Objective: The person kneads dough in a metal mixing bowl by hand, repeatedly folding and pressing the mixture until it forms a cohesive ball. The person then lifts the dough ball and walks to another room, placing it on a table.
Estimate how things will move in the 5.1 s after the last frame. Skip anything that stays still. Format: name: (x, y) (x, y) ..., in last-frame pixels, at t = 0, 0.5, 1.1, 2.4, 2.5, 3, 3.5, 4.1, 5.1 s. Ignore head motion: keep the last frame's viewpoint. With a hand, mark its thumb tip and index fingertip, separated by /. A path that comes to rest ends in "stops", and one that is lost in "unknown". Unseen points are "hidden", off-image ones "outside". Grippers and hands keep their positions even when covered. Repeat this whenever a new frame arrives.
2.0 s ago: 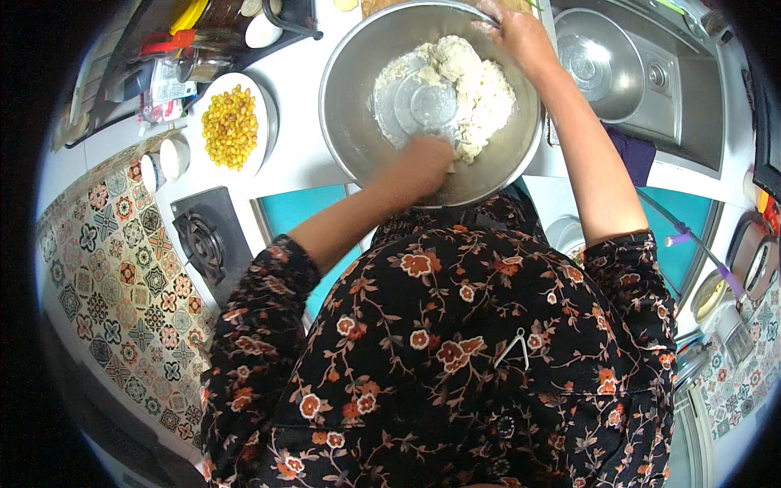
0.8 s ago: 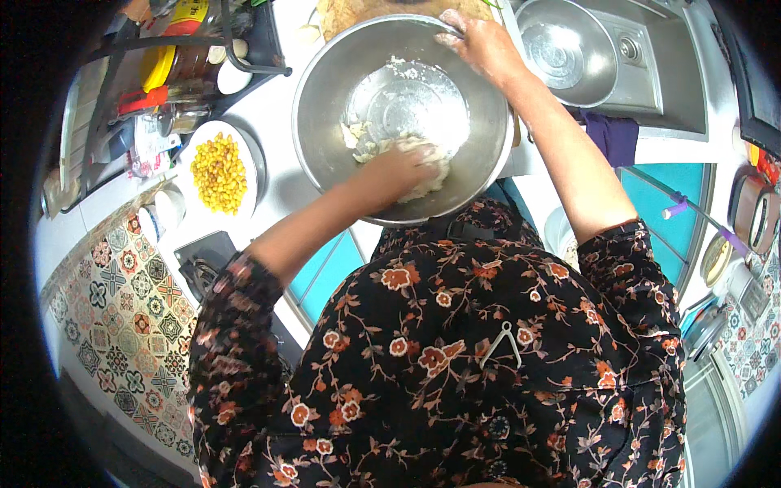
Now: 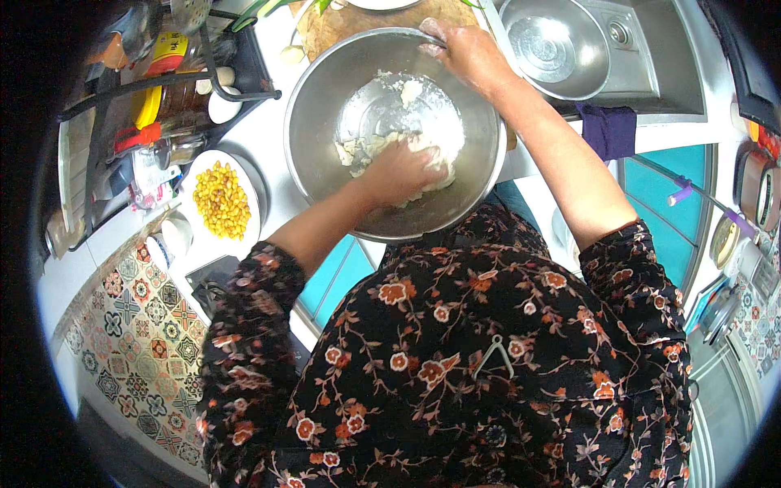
white dough: (415, 165) (413, 163) (433, 138) (425, 148) (434, 135) (421, 151) (417, 174) (411, 152) (382, 159)
left hand: (424, 176)/(441, 168) (415, 188)/(435, 175) (447, 130)/(448, 117) (453, 135)/(452, 125) (455, 118)/(453, 105) (426, 126)/(433, 115) (432, 194)/(449, 174) (446, 163)/(448, 150) (382, 183)/(382, 183)
right hand: (424, 47)/(423, 30) (430, 42)/(429, 24) (431, 49)/(429, 32) (430, 50)/(431, 32) (430, 50)/(430, 33) (427, 31)/(432, 31) (431, 45)/(432, 27) (434, 53)/(436, 36) (431, 42)/(437, 27)

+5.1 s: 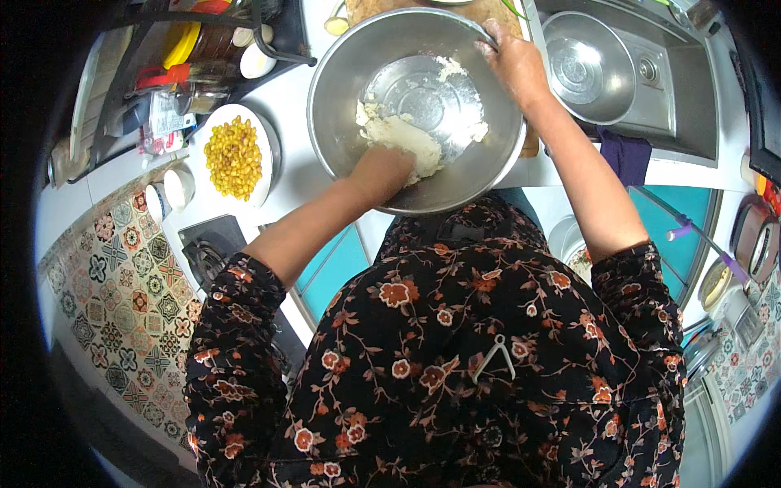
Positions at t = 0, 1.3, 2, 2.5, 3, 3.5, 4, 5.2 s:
white dough: (405, 145) (391, 83) (457, 112) (417, 53) (459, 98) (378, 129) (425, 142) (430, 143)
left hand: (401, 168)/(401, 169) (389, 95)/(375, 71) (469, 120)/(468, 100) (424, 58)/(413, 41) (469, 108)/(470, 106) (354, 145)/(371, 96) (430, 158)/(415, 118) (443, 153)/(436, 152)

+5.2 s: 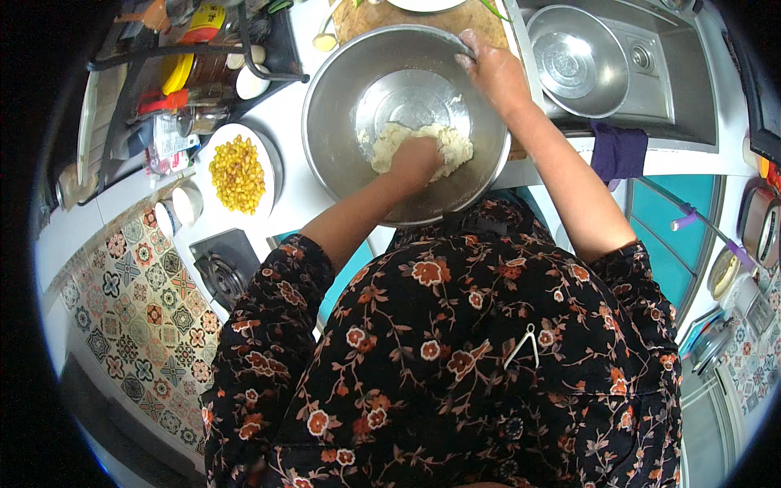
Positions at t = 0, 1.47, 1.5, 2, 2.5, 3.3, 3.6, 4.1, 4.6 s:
white dough: (422, 149) (376, 166) stops
left hand: (436, 158)/(429, 158) (385, 116)/(409, 93) (391, 117)/(412, 94) (433, 161)/(420, 123) (434, 121)/(401, 91) (453, 164)/(448, 130) (439, 143)/(431, 103) (420, 166)/(423, 131) (438, 149)/(433, 109)
right hand: (463, 57)/(461, 42) (415, 122)/(412, 118) (417, 122)/(413, 119) (452, 87)/(433, 99) (420, 108)/(425, 123) (442, 95)/(432, 110) (399, 129)/(406, 113) (391, 114)/(403, 116) (384, 150)/(403, 117)

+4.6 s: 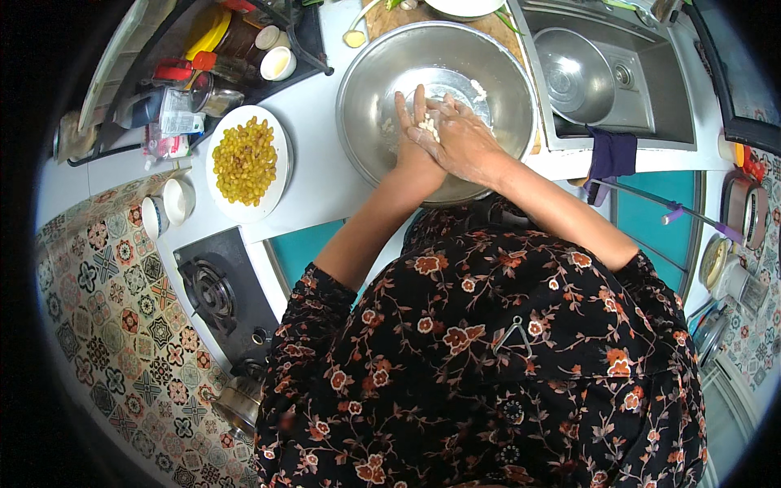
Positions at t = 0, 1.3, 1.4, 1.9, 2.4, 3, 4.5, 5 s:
white dough: (414, 142) (414, 142) (414, 142) (414, 142) (449, 140) (430, 105) (448, 120) (474, 111)
left hand: (464, 140)/(460, 103) (437, 107)/(443, 92) (416, 92)/(421, 76) (418, 132)/(420, 120) (424, 143)/(437, 112) (418, 119)/(402, 103) (477, 114)/(470, 108) (481, 97)/(473, 74)
right hand: (418, 132)/(433, 108) (430, 98)/(420, 121) (424, 108)/(410, 133) (425, 122)/(433, 105) (521, 81)/(521, 54) (507, 85)/(514, 70) (505, 84)/(511, 71) (509, 92)/(512, 76)

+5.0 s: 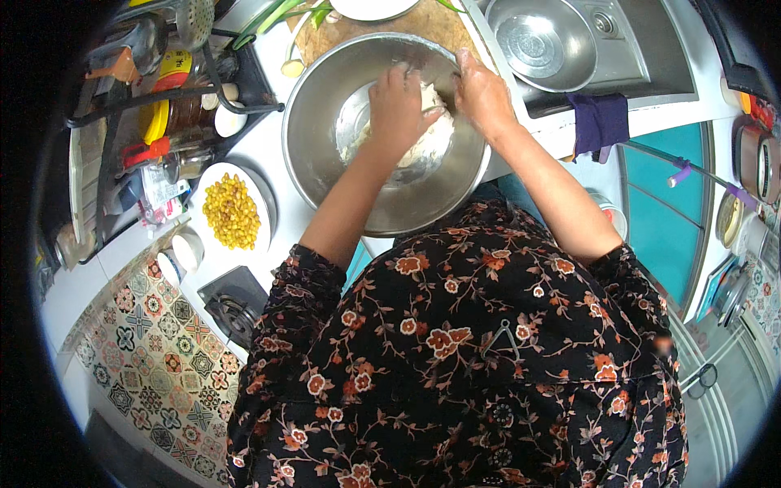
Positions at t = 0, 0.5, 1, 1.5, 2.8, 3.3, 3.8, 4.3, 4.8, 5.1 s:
white dough: (421, 122) (386, 164) (409, 130) (390, 173) (413, 140) (426, 151) (426, 150) (418, 170) (410, 176) (409, 158)
left hand: (434, 95)/(418, 74) (406, 176)/(397, 163) (463, 117)/(455, 115) (415, 173)/(412, 159) (429, 186)/(419, 178) (428, 81)/(415, 97) (450, 124)/(442, 117) (452, 132)/(433, 129) (445, 171)/(436, 158) (450, 149)/(442, 148)
right hand: (462, 83)/(461, 64) (456, 74)/(461, 60) (455, 84)/(460, 74) (455, 76)/(459, 63) (454, 79)/(458, 66) (454, 78)/(455, 62) (453, 88)/(457, 75) (456, 74)/(461, 60) (445, 80)/(447, 65) (454, 88)/(454, 71)

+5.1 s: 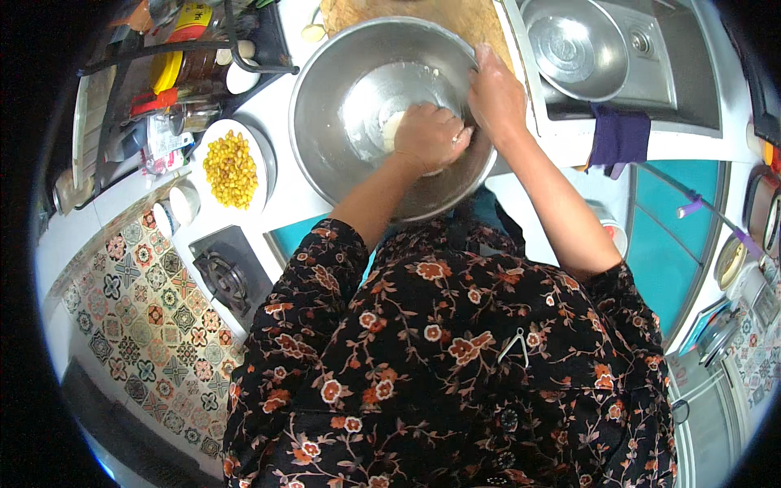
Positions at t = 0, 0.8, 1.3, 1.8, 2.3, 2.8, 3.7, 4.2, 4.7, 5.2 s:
white dough: (417, 137) (407, 68) (410, 101) (441, 101) (414, 73) (436, 84) (377, 98) (442, 156) (374, 169) (443, 159)
left hand: (463, 135)/(455, 133) (429, 67)/(413, 40) (422, 104)/(423, 75) (446, 90)/(466, 79) (415, 76)/(403, 44) (434, 90)/(444, 70) (378, 99)/(391, 76) (440, 152)/(450, 132) (376, 179)/(391, 181) (440, 164)/(460, 149)
right hand: (476, 74)/(480, 57) (483, 71)/(490, 54) (483, 80)/(493, 50) (485, 90)/(485, 61) (480, 89)/(485, 55) (484, 86)/(485, 55) (483, 79)/(485, 56) (476, 76)/(479, 56) (467, 72)/(465, 53) (463, 63)/(455, 43)

